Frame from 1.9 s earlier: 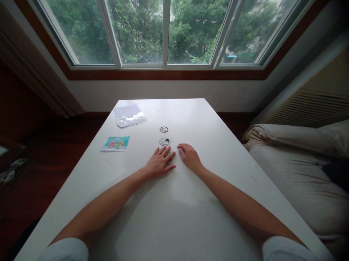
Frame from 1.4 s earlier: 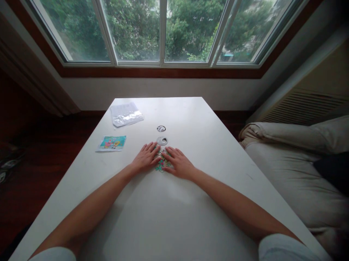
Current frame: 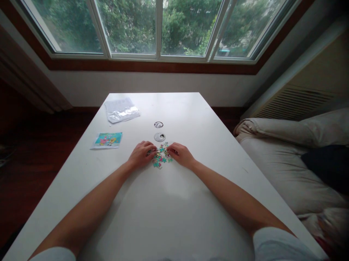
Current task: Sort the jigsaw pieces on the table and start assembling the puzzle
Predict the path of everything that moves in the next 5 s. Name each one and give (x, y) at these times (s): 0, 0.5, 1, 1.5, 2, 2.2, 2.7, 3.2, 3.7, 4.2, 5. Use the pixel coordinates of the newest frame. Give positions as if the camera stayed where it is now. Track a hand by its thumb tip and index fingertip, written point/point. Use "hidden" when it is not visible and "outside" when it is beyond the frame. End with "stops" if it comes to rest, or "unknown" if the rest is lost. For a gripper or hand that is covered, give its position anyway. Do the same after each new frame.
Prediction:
left hand: (156, 153)/(158, 151) (156, 154)/(159, 152) (156, 155)/(157, 153) (155, 154)/(155, 153) (159, 158)/(161, 154) (160, 158)/(160, 156) (154, 150)/(155, 150) (147, 146)/(148, 146) (150, 148)/(151, 149) (154, 153)/(154, 151) (153, 152)/(155, 151)
right hand: (169, 151)/(167, 152) (174, 145)/(173, 146) (172, 148)/(172, 147) (172, 148)/(170, 149) (181, 142)/(181, 145) (181, 143)/(182, 143) (175, 148)/(175, 147) (173, 151)/(173, 150) (175, 148)/(174, 149) (167, 156)/(169, 153) (178, 143)/(177, 144)

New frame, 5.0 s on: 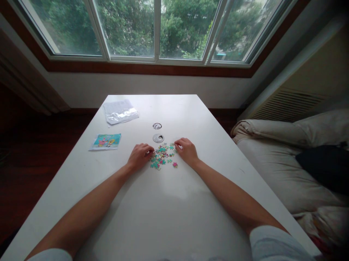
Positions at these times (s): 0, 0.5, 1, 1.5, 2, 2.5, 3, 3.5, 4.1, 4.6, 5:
left hand: (152, 153)/(154, 152) (149, 150)/(152, 150) (146, 147)/(148, 147) (148, 149)/(149, 148) (151, 153)/(153, 153) (152, 152)/(153, 152) (152, 152)/(153, 152) (155, 154)/(157, 152) (158, 161)/(163, 154) (158, 159)/(162, 155) (156, 156)/(159, 153)
right hand: (176, 144)/(175, 145) (176, 147)/(176, 148) (169, 152)/(169, 153) (169, 152)/(169, 153) (168, 152)/(164, 146) (167, 152)/(166, 151) (169, 150)/(168, 150) (175, 144)/(173, 143) (183, 140)/(180, 139) (179, 143)/(177, 142) (175, 146)/(175, 145)

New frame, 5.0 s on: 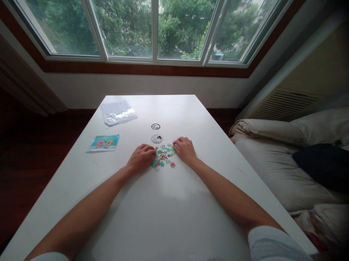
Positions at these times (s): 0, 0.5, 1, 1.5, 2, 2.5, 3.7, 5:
right hand: (174, 146)/(174, 145) (176, 144)/(176, 144) (166, 153)/(165, 152) (176, 144)/(177, 146) (178, 144)/(178, 145) (178, 144)/(179, 144) (165, 156)/(164, 156) (179, 144)/(180, 146)

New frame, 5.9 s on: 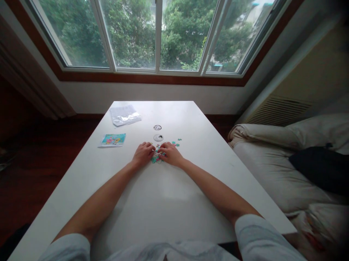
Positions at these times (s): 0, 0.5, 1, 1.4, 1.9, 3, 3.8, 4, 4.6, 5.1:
pile of small colorful jigsaw pieces: (159, 154) (160, 153) (165, 151) (165, 151) (164, 151) (163, 149) (167, 151) (167, 150) (166, 151) (164, 153)
left hand: (154, 151)/(155, 151) (155, 153)/(156, 153) (159, 157)/(159, 155) (155, 152)/(157, 153) (159, 157)/(159, 158) (159, 155)/(159, 156) (157, 153)/(157, 153) stops
right hand: (160, 156)/(158, 154) (164, 151)/(164, 152) (177, 144)/(177, 146) (178, 146)/(179, 148) (169, 152)/(167, 153) (163, 156)/(164, 155) (177, 144)/(177, 146) (183, 142)/(183, 143) (173, 146)/(173, 146) (165, 148)/(163, 145)

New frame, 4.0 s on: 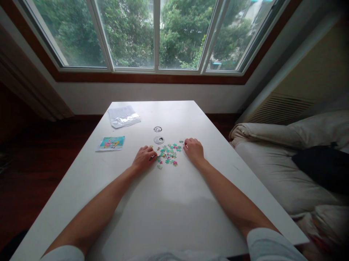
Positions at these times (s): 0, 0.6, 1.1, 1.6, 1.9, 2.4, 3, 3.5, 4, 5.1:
pile of small colorful jigsaw pieces: (168, 154) (167, 155) (165, 157) (165, 158) (164, 157) (162, 158) (160, 159) (160, 159) (160, 158) (156, 157)
left hand: (157, 156)/(157, 158) (159, 160)/(159, 158) (157, 157)/(157, 159) (156, 156)/(157, 157) (156, 155)/(156, 156) (156, 153)/(156, 155) (156, 152)/(155, 154) (156, 152)/(154, 151) (153, 150)/(153, 149) (142, 155)/(145, 153)
right hand: (185, 145)/(184, 146) (175, 150)/(174, 149) (166, 152)/(164, 149) (163, 151)/(162, 150) (162, 151)/(161, 149) (158, 153)/(158, 151) (158, 154)/(156, 153) (159, 152)/(156, 152) (162, 150)/(159, 149) (162, 152)/(160, 149)

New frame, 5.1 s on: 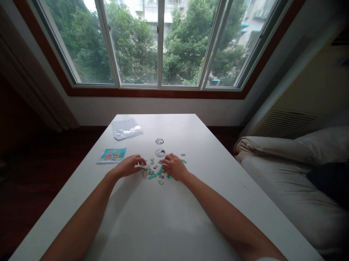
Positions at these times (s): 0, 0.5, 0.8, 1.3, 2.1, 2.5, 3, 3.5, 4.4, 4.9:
pile of small colorful jigsaw pieces: (157, 171) (154, 172) (166, 167) (159, 169) (160, 170) (158, 170) (156, 170) (157, 170) (162, 165) (164, 165)
left hand: (143, 169)/(146, 166) (143, 167)/(146, 166) (143, 166)/(147, 167) (147, 168)/(148, 168) (146, 163)/(146, 164) (143, 161)/(145, 161) (142, 161)/(146, 161) (140, 160)/(143, 159) stops
right hand: (163, 166)/(161, 163) (157, 171)/(155, 169) (150, 178)/(148, 171) (154, 167)/(153, 168) (168, 153)/(168, 153) (151, 167)/(149, 165) (153, 165)/(154, 165) (151, 169)/(149, 168) (146, 177)/(145, 175) (148, 176)/(148, 173)

